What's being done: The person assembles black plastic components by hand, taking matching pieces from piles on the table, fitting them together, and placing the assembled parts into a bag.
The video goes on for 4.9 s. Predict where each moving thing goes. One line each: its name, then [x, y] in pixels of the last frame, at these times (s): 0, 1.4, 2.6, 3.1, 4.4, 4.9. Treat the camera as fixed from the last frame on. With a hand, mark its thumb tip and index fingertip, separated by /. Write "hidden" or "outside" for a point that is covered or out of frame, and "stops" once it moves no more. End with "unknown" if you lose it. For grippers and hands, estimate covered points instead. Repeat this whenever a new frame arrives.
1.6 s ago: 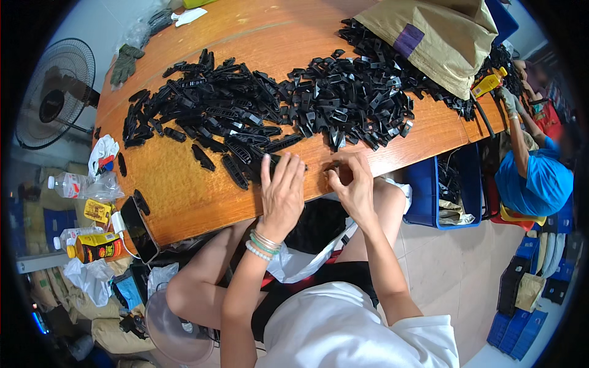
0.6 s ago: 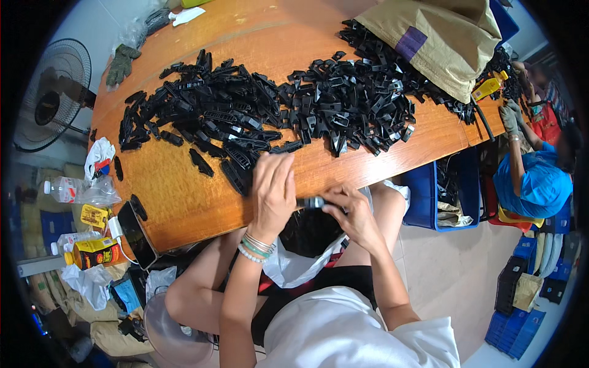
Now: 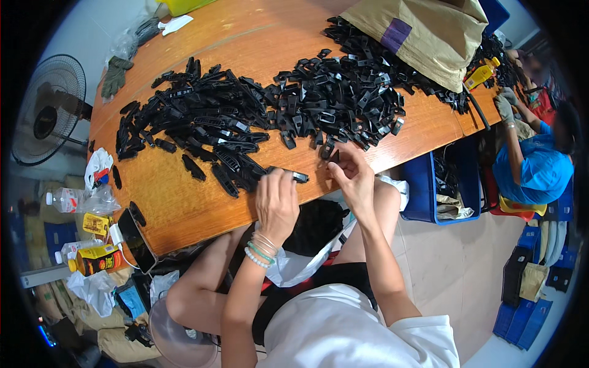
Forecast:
long black plastic piece: hidden hidden [267, 194] hidden [269, 192] [286, 192]
short black plastic clip: hidden hidden hidden hidden [290, 136] [307, 184]
left hand: [293, 183]/[289, 172] [282, 164]/[288, 151] [251, 145]/[254, 134] [291, 174]/[301, 161] [280, 206]/[265, 204] [277, 201]/[272, 192]
right hand: [329, 165]/[333, 154] [324, 151]/[336, 143] [328, 161]/[322, 148] [323, 150]/[319, 134] [295, 149]/[296, 140] [305, 189]/[300, 178]

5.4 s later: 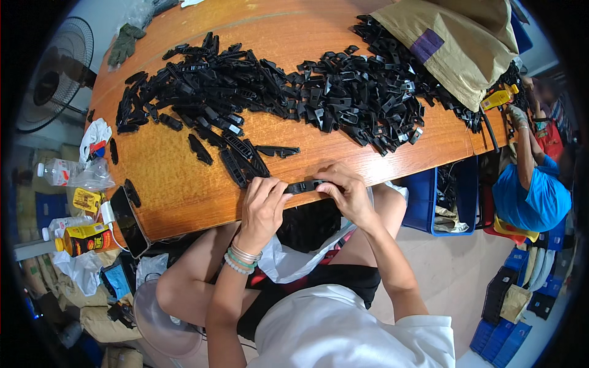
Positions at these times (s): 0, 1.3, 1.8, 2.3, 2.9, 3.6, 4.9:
long black plastic piece: [296, 188] [308, 216] [310, 217] [302, 198] hidden hidden hidden
short black plastic clip: [316, 185] [327, 219] [329, 218] [313, 199] hidden hidden hidden
long black plastic piece: [277, 151] [277, 151] [277, 151] [277, 151] [283, 151] [300, 180] [289, 196]
left hand: [286, 195]/[284, 185] [291, 222]/[296, 212] [294, 223]/[298, 214] [295, 205]/[297, 192] [283, 171]/[281, 155] [296, 190]/[297, 178] [287, 203]/[286, 192]
right hand: [317, 189]/[316, 179] [311, 232]/[314, 208] [311, 234]/[313, 211] [319, 206]/[319, 192] [327, 160]/[323, 148] [296, 132]/[289, 111] [309, 204]/[301, 188]

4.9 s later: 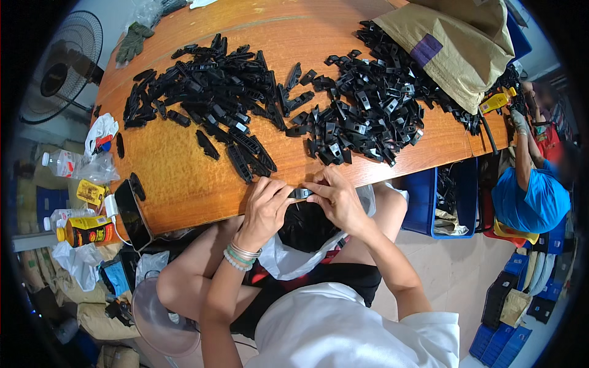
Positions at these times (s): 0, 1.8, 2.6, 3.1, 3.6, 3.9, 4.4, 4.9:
long black plastic piece: [263, 155] [263, 155] [279, 151] [288, 187] [292, 196] hidden hidden hidden
short black plastic clip: hidden hidden [323, 160] [308, 179] [302, 196] hidden hidden hidden
long black plastic piece: [239, 163] [239, 163] [239, 163] [239, 163] [239, 163] [241, 162] [280, 183] [279, 184]
short black plastic clip: hidden hidden hidden hidden hidden [340, 154] [301, 178] [291, 184]
left hand: [291, 200]/[291, 189] [280, 194]/[281, 184] [278, 166]/[284, 154] [279, 192]/[279, 181] [284, 199]/[285, 188] [246, 174]/[254, 162] [271, 189]/[270, 178] [278, 192]/[277, 181]
right hand: [312, 201]/[305, 186] [314, 200]/[315, 186] [338, 172]/[332, 161] [313, 187]/[313, 171] [311, 203]/[305, 190] [337, 159]/[341, 150] [308, 185]/[308, 170] [299, 193]/[296, 179]

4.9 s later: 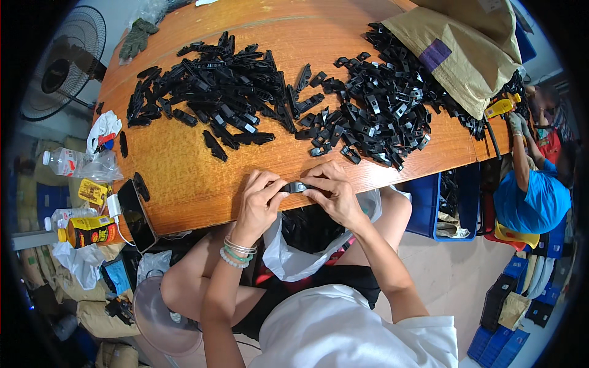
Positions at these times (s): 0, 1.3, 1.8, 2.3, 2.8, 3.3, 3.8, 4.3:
long black plastic piece: [255, 138] [284, 181] [285, 184] hidden hidden hidden hidden hidden
short black plastic clip: [319, 151] [313, 172] [295, 184] hidden hidden hidden hidden hidden
pile of long black plastic pieces: [214, 86] [214, 86] [214, 86] [216, 87] [222, 101] [245, 100] [253, 106] [253, 106]
left hand: [285, 195]/[284, 183] [272, 187]/[270, 175] [279, 190]/[278, 179] [149, 98]/[150, 94] [144, 73]/[145, 72] [233, 74]/[225, 67] [149, 102]/[142, 101] [177, 132]/[167, 125]
right hand: [307, 195]/[304, 181] [316, 176]/[320, 163] [306, 193]/[301, 176] [320, 188]/[309, 172] [303, 197]/[290, 175] [292, 191]/[280, 164] unknown

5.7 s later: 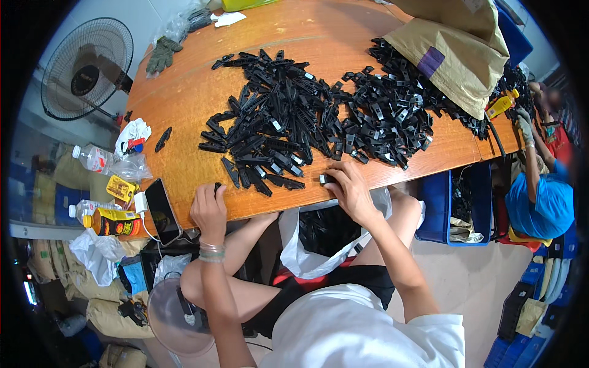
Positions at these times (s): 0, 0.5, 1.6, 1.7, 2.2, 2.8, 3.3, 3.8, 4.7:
long black plastic piece: [217, 188] [312, 182] hidden hidden hidden hidden hidden hidden hidden
long black plastic piece: [230, 172] [230, 172] [230, 172] [230, 172] [230, 172] [224, 174] [327, 194] [324, 184] [322, 187]
short black plastic clip: hidden hidden hidden hidden [341, 154] [350, 171] [354, 169] [345, 182] [340, 186]
left hand: [227, 188]/[218, 188] [311, 193]/[306, 181] [199, 197]/[176, 194] [177, 197]/[153, 194] [175, 198]/[149, 191] [236, 178]/[232, 171] [318, 203]/[323, 192] [320, 192]/[318, 181] [317, 195]/[316, 185]
right hand: [326, 186]/[329, 173] [337, 186]/[336, 174] [344, 196]/[337, 183] [345, 174]/[342, 159] [340, 160]/[341, 146] [345, 174]/[348, 162] [355, 174]/[357, 163] [350, 190]/[347, 177] [346, 195]/[343, 181]

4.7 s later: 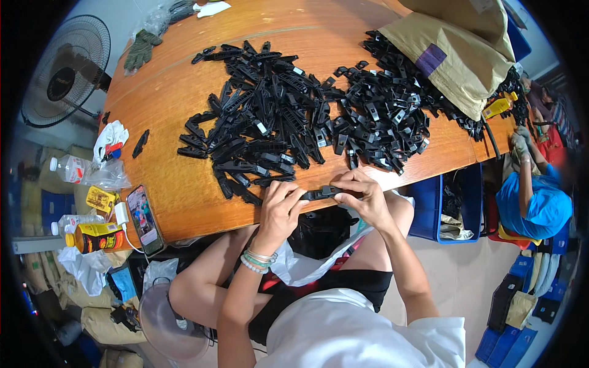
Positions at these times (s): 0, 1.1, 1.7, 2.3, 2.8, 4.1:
short black plastic clip: hidden hidden [340, 178] [321, 192] hidden hidden
left hand: [305, 201]/[304, 191] [285, 193]/[280, 174] [313, 197]/[311, 183] [310, 202]/[309, 186] [264, 181]/[264, 173] [271, 179]/[268, 164]
right hand: [337, 201]/[333, 185] [346, 185]/[349, 176] [342, 184]/[338, 172] [327, 202]/[322, 186] [330, 150]/[339, 132] [330, 191]/[326, 180]

